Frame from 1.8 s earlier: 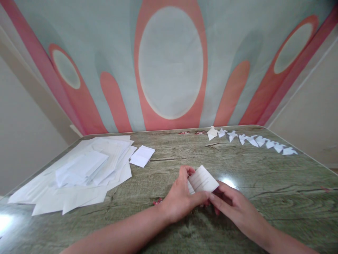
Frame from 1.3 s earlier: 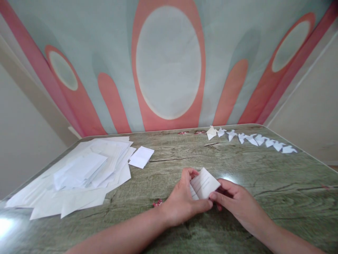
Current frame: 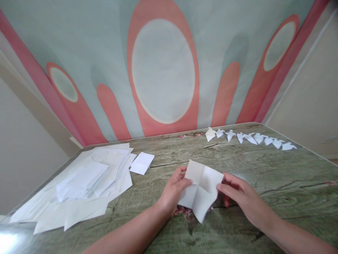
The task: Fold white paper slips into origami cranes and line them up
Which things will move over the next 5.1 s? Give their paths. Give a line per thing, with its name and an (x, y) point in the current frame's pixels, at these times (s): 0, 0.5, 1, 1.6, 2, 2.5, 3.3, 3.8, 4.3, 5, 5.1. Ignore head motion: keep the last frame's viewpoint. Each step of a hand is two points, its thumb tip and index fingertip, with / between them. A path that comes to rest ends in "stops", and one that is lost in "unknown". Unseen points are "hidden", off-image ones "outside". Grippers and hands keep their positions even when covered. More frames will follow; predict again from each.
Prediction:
lined white paper slip: (200, 188) (204, 188) (200, 185) (201, 185) (199, 181) (200, 179) (201, 177) (200, 178) (200, 176) (209, 180) (211, 179)
left hand: (193, 183)/(191, 171) (195, 201)/(206, 189) (203, 211)/(203, 187) (201, 208)/(202, 189) (202, 206)/(201, 191) (192, 189)/(193, 193) (188, 182)/(183, 187) (186, 182)/(185, 179) (205, 208)/(205, 186) (203, 191)/(198, 161) (208, 193)/(205, 160)
right hand: (217, 184)/(219, 192) (221, 189)/(207, 185) (212, 209)/(202, 185) (211, 209)/(202, 187) (215, 191)/(206, 188) (215, 186)/(214, 189) (216, 180)/(223, 187) (216, 180)/(222, 186) (202, 211)/(199, 185) (223, 185)/(220, 166) (221, 183)/(218, 164)

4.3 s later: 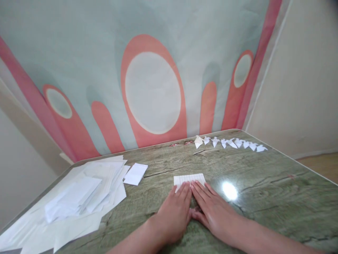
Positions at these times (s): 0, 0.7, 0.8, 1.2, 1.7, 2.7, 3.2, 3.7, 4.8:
lined white paper slip: (190, 181) (197, 184) (200, 183) (205, 181) (194, 191) (193, 185) (193, 186) (190, 187) (198, 180)
left hand: (194, 210)/(194, 190) (193, 194)/(188, 167) (197, 196)/(193, 165) (200, 190)/(207, 165) (182, 205)/(190, 202) (182, 193)/(177, 198) (184, 200)/(195, 192) (190, 232)/(184, 194) (192, 185)/(197, 173)
right hand: (193, 214)/(190, 189) (210, 187)/(207, 170) (208, 186)/(205, 169) (207, 183)/(205, 166) (205, 212)/(194, 198) (204, 188)/(211, 194) (206, 190)/(197, 181) (208, 225)/(198, 192) (215, 177)/(209, 177)

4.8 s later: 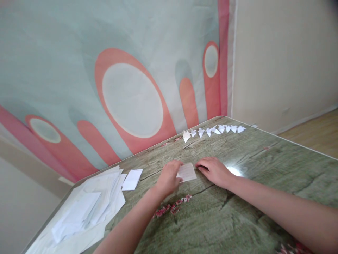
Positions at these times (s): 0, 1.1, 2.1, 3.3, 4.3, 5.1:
lined white paper slip: (186, 173) (178, 189) (179, 194) (177, 187) (181, 174) (184, 176)
left hand: (182, 179)/(184, 166) (175, 202)/(179, 200) (181, 219)/(176, 189) (167, 197)/(166, 197) (170, 180)/(164, 169) (180, 182)/(180, 186)
right hand: (200, 167)/(196, 168) (192, 196)/(189, 195) (195, 218)/(181, 192) (191, 190)/(189, 176) (187, 180)/(190, 181) (189, 179)/(194, 181)

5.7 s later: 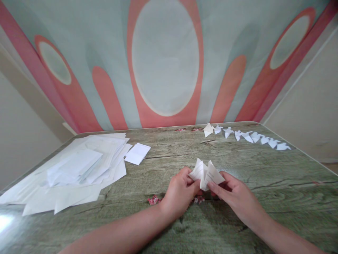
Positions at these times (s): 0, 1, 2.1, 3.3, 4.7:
lined white paper slip: (205, 174) (208, 174) (207, 181) (210, 190) (214, 198)
left hand: (205, 182)/(199, 181) (217, 193)/(214, 183) (216, 189)/(214, 189) (217, 191)/(217, 196) (215, 193)/(215, 205)

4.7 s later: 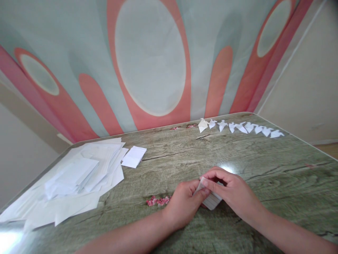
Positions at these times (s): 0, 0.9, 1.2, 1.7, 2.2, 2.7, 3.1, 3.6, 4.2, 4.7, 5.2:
lined white paper slip: (209, 194) (205, 190) (208, 191) (203, 181) (197, 177) (197, 184) (198, 183) (200, 185) (197, 183) (188, 188) (189, 189)
left hand: (210, 188)/(211, 201) (203, 188)/(196, 192) (204, 188)/(200, 197) (200, 179)/(199, 188) (190, 175)/(191, 185) (191, 184)/(197, 176) (193, 201)/(199, 184) (196, 191)/(207, 178) (203, 204)/(203, 175) (180, 212)/(187, 190) (183, 226)/(188, 194)
right hand: (203, 181)/(202, 183) (205, 178)/(206, 182) (206, 174)/(207, 181) (204, 178)/(207, 186) (208, 174)/(210, 183) (209, 177)/(211, 179) (209, 191)/(208, 190) (213, 189)/(209, 188) (211, 203)/(200, 194) (220, 206)/(198, 197) (216, 191)/(202, 196)

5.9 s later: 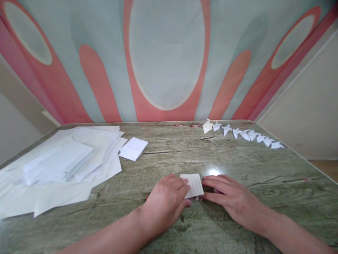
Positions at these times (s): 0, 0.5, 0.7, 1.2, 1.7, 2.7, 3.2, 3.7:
left hand: (190, 203)/(193, 192) (192, 200)/(192, 193) (193, 202)/(192, 194) (182, 209)/(190, 199) (179, 212)/(191, 205) (183, 208)/(200, 201) (186, 211)/(199, 202) (188, 210)/(197, 205)
right hand: (215, 197)/(201, 197) (210, 195)/(201, 192) (207, 188)/(205, 189) (205, 191)/(198, 193) (202, 186)/(203, 190) (200, 183)/(199, 187) (198, 182)/(200, 187) (197, 180)/(200, 186)

